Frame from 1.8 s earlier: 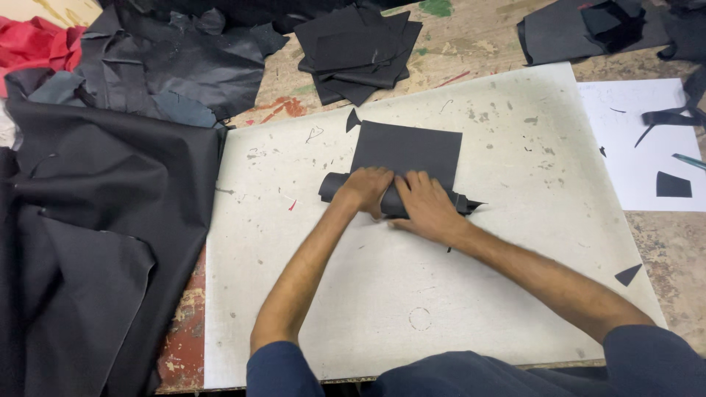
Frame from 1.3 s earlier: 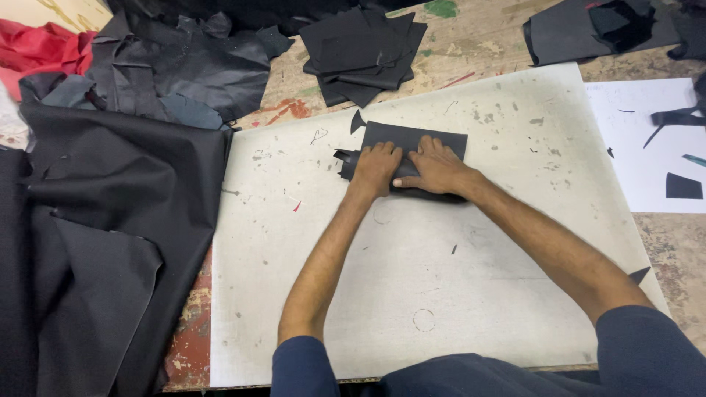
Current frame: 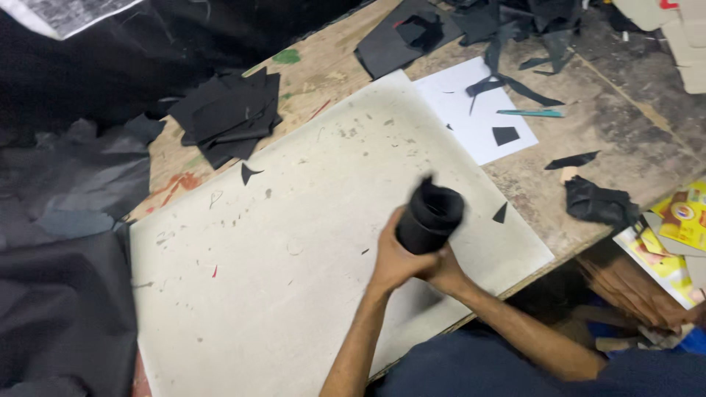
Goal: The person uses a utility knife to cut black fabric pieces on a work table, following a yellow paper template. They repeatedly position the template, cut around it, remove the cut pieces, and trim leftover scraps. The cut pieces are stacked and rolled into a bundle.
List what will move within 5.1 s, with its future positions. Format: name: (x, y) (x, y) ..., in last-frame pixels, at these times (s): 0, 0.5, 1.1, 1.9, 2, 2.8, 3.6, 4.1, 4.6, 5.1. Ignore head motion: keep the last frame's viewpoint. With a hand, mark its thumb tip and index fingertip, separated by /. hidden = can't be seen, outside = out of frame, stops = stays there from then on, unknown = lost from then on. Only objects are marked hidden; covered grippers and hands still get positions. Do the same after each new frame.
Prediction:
black fabric roll: (427, 224) (624, 256) (688, 222) (424, 198) (424, 202) (427, 203) (452, 214) (463, 212) stops
black fabric tie strip: (483, 86) (483, 86) (449, 68) (419, 168) (420, 167) (424, 189) (462, 212) (469, 207) stops
left hand: (439, 254)/(423, 211) (515, 171)/(517, 143) (436, 68)/(435, 65) (450, 235)/(449, 223) (445, 246)/(446, 225) (417, 196)/(422, 187) (462, 239)/(466, 219) (477, 195)/(478, 188) (447, 214)/(464, 214) (474, 219)/(466, 227)
right hand: (404, 271)/(418, 229) (600, 284)/(613, 264) (667, 252)/(687, 229) (449, 216)/(419, 183) (441, 222)/(413, 187) (420, 184)/(424, 177) (472, 223)/(462, 220) (467, 215)/(472, 232) (471, 213)/(476, 232) (472, 213)/(485, 230)

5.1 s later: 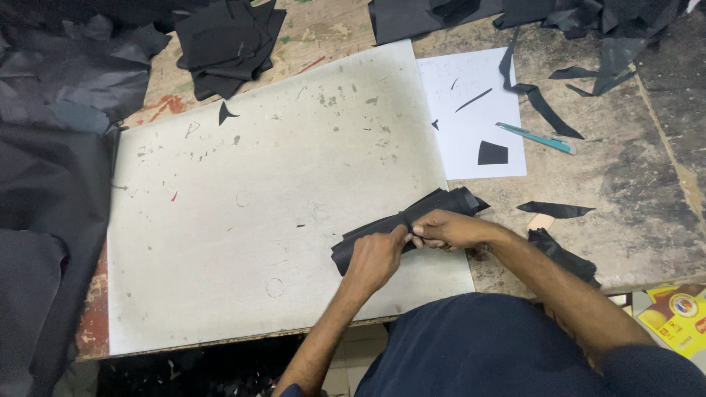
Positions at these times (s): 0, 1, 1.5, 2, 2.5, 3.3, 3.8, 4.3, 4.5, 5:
black fabric roll: (405, 228) (431, 228) (436, 229) (434, 231) (434, 233) (434, 235) (397, 170) (403, 168) stops
black fabric tie strip: (408, 226) (421, 233) (421, 233) (426, 243) (426, 248) (424, 244) (393, 176) stops
peach tailor's chalk: (541, 222) (541, 222) (541, 222) (541, 222) (541, 222) (548, 206) (553, 195) (412, 203) (383, 198) (363, 200)
left hand: (407, 235)/(399, 239) (419, 235)/(420, 234) (417, 244)/(414, 231) (421, 247)/(418, 238) (433, 251)/(422, 256) (444, 273)/(411, 216) (393, 201)/(393, 159) (360, 196)/(350, 184) (350, 196)/(355, 188) (347, 196)/(355, 189)
right hand: (412, 228)/(419, 249) (428, 233)/(418, 226) (428, 234)/(423, 229) (436, 243)/(431, 238) (430, 244)/(426, 243) (540, 219)/(518, 211) (554, 199)/(549, 187) (410, 209)/(406, 189) (380, 203)/(376, 186) (376, 216)/(365, 199)

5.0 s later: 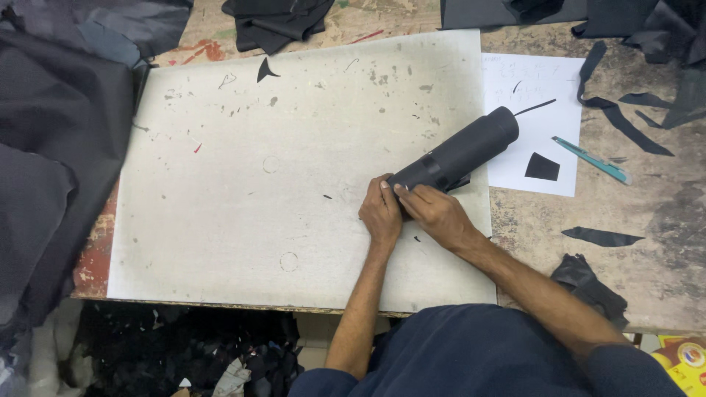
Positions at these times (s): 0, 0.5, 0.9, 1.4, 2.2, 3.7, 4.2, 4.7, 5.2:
black fabric roll: (450, 160) (450, 162) (447, 163) (448, 162) (451, 162) outside hidden hidden hidden
peach tailor's chalk: (399, 190) (424, 190) (453, 174) (460, 163) (610, 201) (624, 204) stops
stack of cut black fabric pieces: (278, 19) (278, 19) (278, 19) (278, 19) (278, 19) (278, 19) (278, 19) outside (270, 154)
left hand: (382, 182)/(390, 176) (380, 181)/(389, 176) (379, 182)/(389, 178) (379, 181)/(389, 178) (420, 197)/(390, 176) (465, 265)/(465, 248) (403, 273)/(407, 267) (341, 237)/(348, 236) (273, 160)/(260, 142)
right hand: (409, 208)/(403, 189) (428, 202)/(425, 182) (449, 178)/(451, 161) (457, 173)/(458, 157) (612, 203)/(618, 188) (496, 219)/(490, 209) (347, 93)/(313, 73) (301, 23)/outside (304, 143)/(276, 121)

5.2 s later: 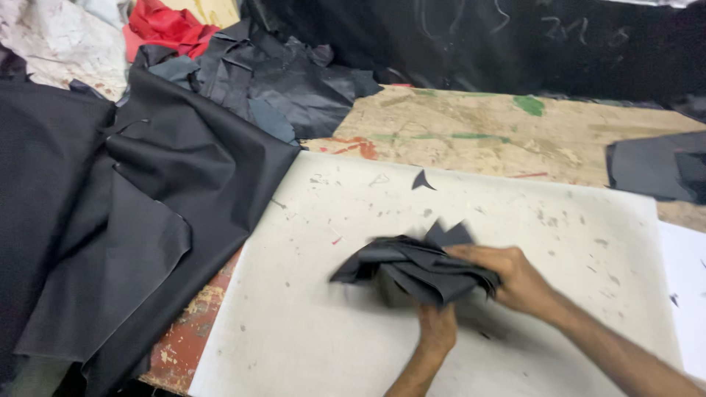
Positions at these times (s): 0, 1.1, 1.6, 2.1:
stack of cut black fabric pieces: (417, 267) (591, 314) (581, 303) (581, 303)
single folded black fabric piece: hidden hidden (449, 370) (433, 356)
left hand: (451, 287)/(425, 258) (651, 379)/(679, 374) (463, 323)/(475, 297) outside/(476, 385)
right hand: (480, 274)/(458, 246) outside outside/(507, 369) outside/(513, 361)

